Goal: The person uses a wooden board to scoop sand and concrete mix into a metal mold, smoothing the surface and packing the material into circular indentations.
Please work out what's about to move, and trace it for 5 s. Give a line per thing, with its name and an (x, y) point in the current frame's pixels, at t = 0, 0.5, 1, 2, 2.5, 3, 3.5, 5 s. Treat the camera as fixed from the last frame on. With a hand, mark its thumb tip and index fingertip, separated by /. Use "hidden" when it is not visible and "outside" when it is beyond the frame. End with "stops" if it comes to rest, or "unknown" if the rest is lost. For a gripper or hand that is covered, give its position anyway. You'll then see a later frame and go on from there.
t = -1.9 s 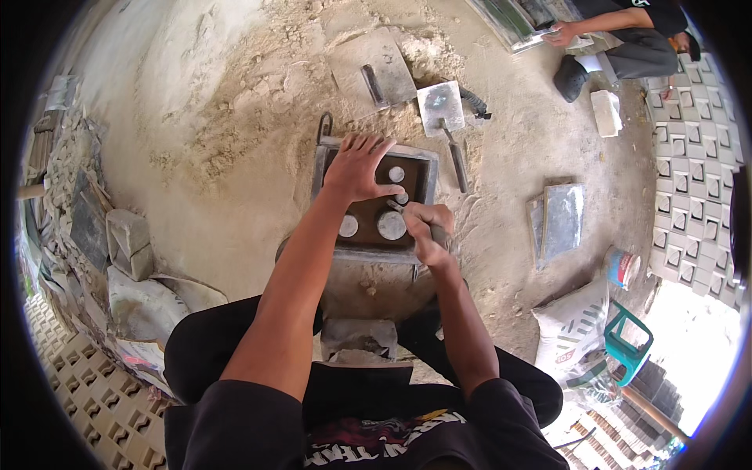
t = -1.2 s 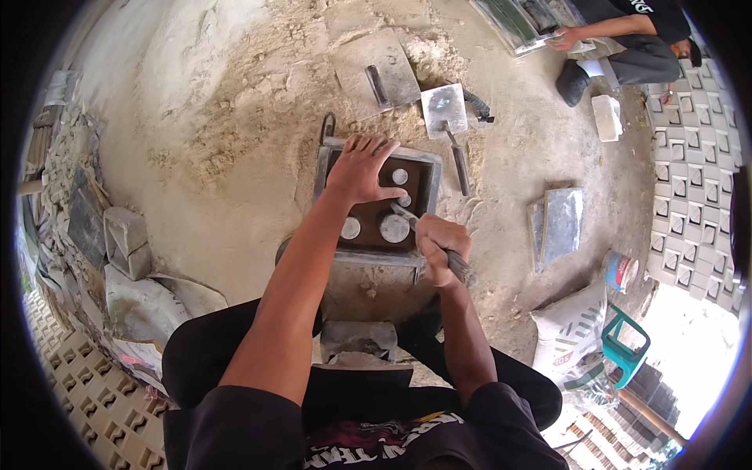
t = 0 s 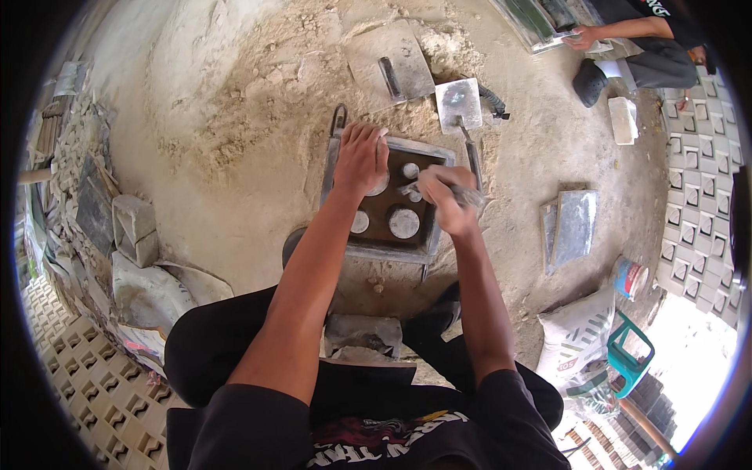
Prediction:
metal tamping hammer: (437, 192) (449, 200) (441, 196) (438, 156) (426, 143) (439, 163) (441, 163) (358, 141)
left hand: (384, 141)/(383, 130) (384, 144)/(384, 134) (383, 142)/(383, 131) (382, 143)/(385, 130) (377, 143)/(380, 123) (315, 156)/(318, 166) (321, 163)/(323, 170) (321, 163)/(327, 173)
right hand: (428, 181)/(439, 198) (455, 185)/(453, 204) (419, 189)/(435, 198) (454, 124)/(443, 147) (427, 123)/(431, 151) (438, 141)/(437, 167) (448, 134)/(443, 162) (338, 122)/(357, 148)

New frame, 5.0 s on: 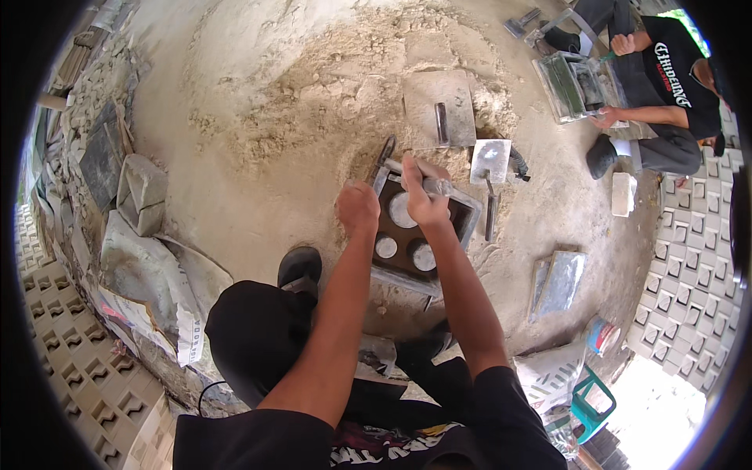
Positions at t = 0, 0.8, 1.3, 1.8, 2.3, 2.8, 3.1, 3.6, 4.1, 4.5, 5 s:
metal tamping hammer: (417, 179) (434, 190) (422, 181) (409, 207) (407, 252) (401, 273) (400, 289) (401, 266) (405, 234) (411, 217) (410, 236)
left hand: (356, 183)/(358, 193) (356, 180)/(356, 192) (355, 180)/(356, 192) (353, 201)/(360, 203) (341, 207)/(342, 211) stops
right hand: (404, 157)/(413, 184) (414, 178)/(422, 194) (401, 178)/(418, 191) (391, 184)/(401, 210) (402, 235)/(404, 254) (389, 272)/(395, 278) (392, 287)/(396, 293) (404, 252)/(403, 272) (405, 213)/(404, 234) (393, 185)/(402, 211) (403, 227)/(425, 243)

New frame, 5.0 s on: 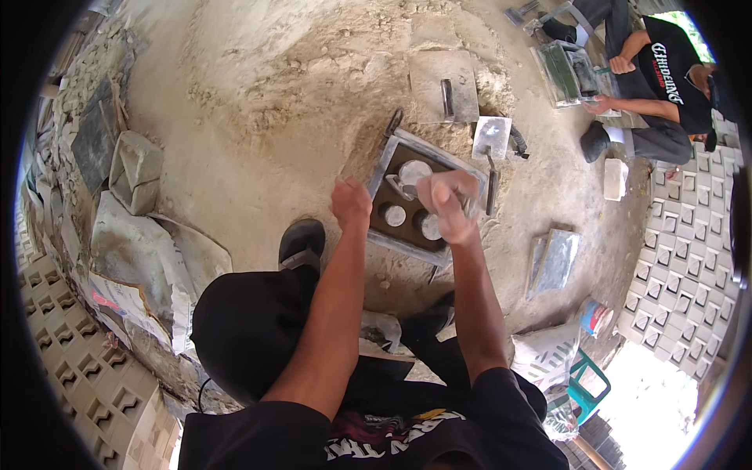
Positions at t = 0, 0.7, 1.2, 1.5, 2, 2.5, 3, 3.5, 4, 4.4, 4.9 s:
metal tamping hammer: (430, 194) (424, 207) (438, 221) (443, 219) (433, 217) (433, 173) (422, 134) (446, 139) (472, 158) stops
right hand: (425, 183)/(443, 203) (415, 208)/(436, 208) (438, 221)/(442, 232) (444, 220)/(446, 229) (433, 201)/(427, 221) (446, 142)/(430, 163) (428, 101)/(427, 115) (471, 116)/(469, 117) (477, 140)/(487, 135) (469, 144)/(478, 138) (468, 145)/(484, 145)

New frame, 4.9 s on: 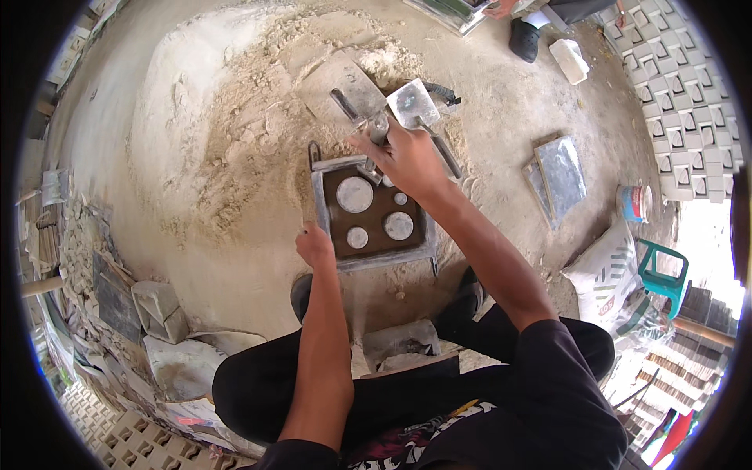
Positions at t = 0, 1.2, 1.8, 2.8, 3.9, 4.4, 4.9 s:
metal tamping hammer: (375, 150) (408, 194) (410, 205) (408, 196) (383, 216) (405, 242) (403, 247)
left hand: (307, 221)/(313, 231) (308, 220)/(314, 232) (311, 220)/(317, 231) (310, 220)/(317, 230) (309, 216)/(315, 226) (309, 207)/(314, 214) (311, 211)/(312, 213)
right hand: (360, 144)/(380, 131) (392, 179)/(404, 203) (412, 212)/(429, 213) (405, 171)/(410, 195) (370, 182)/(378, 213) (410, 201)/(405, 231) (408, 202)/(399, 229)

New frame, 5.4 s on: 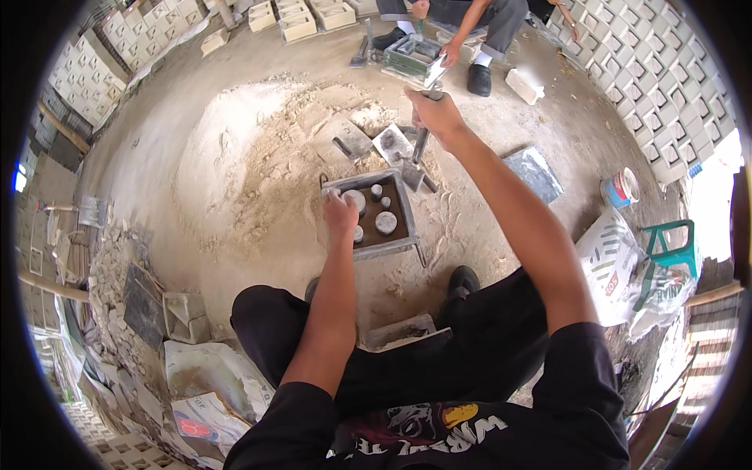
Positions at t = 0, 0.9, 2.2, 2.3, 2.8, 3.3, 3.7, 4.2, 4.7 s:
metal tamping hammer: (422, 139) (406, 176) (388, 174) (391, 183) (390, 188) (423, 166) (424, 169) (414, 176) (407, 170)
left hand: (347, 195)/(340, 195) (382, 208)/(378, 202) (344, 224)/(325, 223) (344, 225)/(326, 225) (339, 227)/(323, 227) (361, 207)/(355, 202) (378, 217)/(377, 200) (381, 223)/(382, 200) (380, 222)/(383, 199)
right hand: (406, 95)/(416, 115) (400, 182)/(409, 182) (375, 156)/(377, 167) (374, 164)/(375, 169) (376, 184)/(373, 183) (420, 126)/(415, 149) (422, 130)/(417, 146) (412, 147)/(410, 166) (405, 140)/(403, 161)

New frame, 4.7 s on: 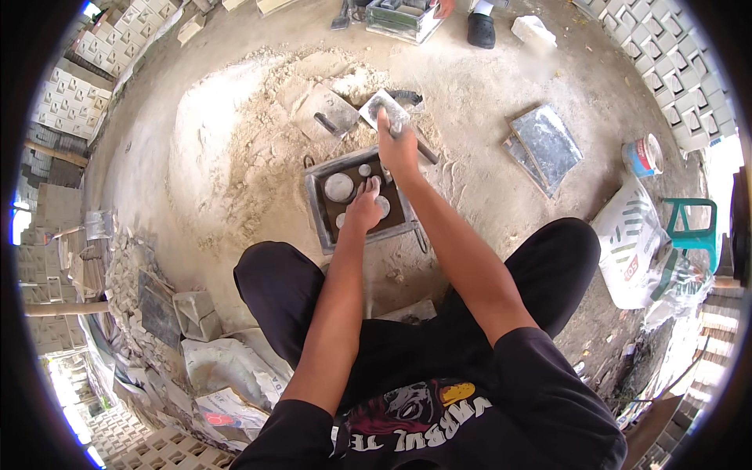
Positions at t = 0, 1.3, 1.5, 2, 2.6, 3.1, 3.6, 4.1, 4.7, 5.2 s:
metal tamping hammer: (392, 147) (403, 188) (404, 188) (406, 207) (382, 208) (361, 223) (381, 185) (375, 160) (355, 152) (359, 148)
left hand: (374, 200)/(375, 174) (371, 201)/(370, 171) (376, 203)/(376, 180) (330, 201)/(317, 194) (325, 206)/(315, 211) (321, 204)/(312, 208) (324, 209)/(318, 212) (325, 211)/(320, 216) (329, 212)/(320, 215) (318, 191)/(304, 192)
right hand: (386, 112)/(387, 136) (394, 159)/(392, 179) (386, 160)/(392, 180) (416, 166)/(406, 189) (365, 186)/(371, 207) (345, 203)/(354, 215) (412, 118)/(395, 135) (389, 121)/(377, 130) (332, 115)/(339, 132) (341, 111)/(346, 130)

